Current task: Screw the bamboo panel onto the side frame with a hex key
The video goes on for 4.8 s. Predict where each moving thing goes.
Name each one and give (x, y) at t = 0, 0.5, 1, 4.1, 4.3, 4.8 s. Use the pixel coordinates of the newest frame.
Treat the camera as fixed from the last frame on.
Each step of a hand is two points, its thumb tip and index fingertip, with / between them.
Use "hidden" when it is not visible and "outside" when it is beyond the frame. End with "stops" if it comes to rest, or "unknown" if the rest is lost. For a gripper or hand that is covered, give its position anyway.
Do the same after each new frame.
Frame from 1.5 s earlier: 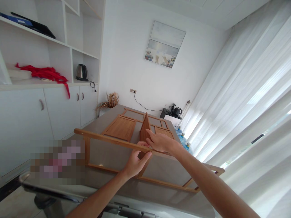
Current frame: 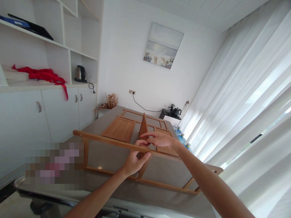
left hand: (149, 152)/(149, 147) (149, 151)/(151, 149) (148, 151)/(148, 148) (92, 126)/(93, 123) (81, 104)/(77, 106) (137, 162)/(139, 162)
right hand: (143, 143)/(143, 141) (143, 141)/(143, 140) (143, 140)/(144, 137) (142, 140)/(147, 145) (143, 142)/(146, 141) (143, 144)/(145, 141)

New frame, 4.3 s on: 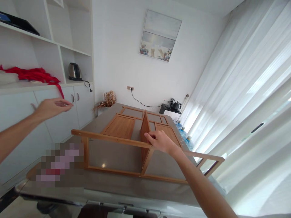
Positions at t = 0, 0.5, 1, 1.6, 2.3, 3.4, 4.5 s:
long bamboo side frame: (147, 162) (147, 164) (148, 165) (149, 167) (147, 165) (148, 167) (147, 168)
slatted bamboo panel: (145, 131) (146, 132) (148, 131) (153, 130) (151, 129) (148, 131) hidden
left hand: (76, 103)/(72, 105) (139, 161)/(140, 160) (150, 153)/(152, 157) (150, 152)/(149, 150) (151, 151)/(149, 150) (151, 152)/(155, 150) (151, 154)/(154, 151)

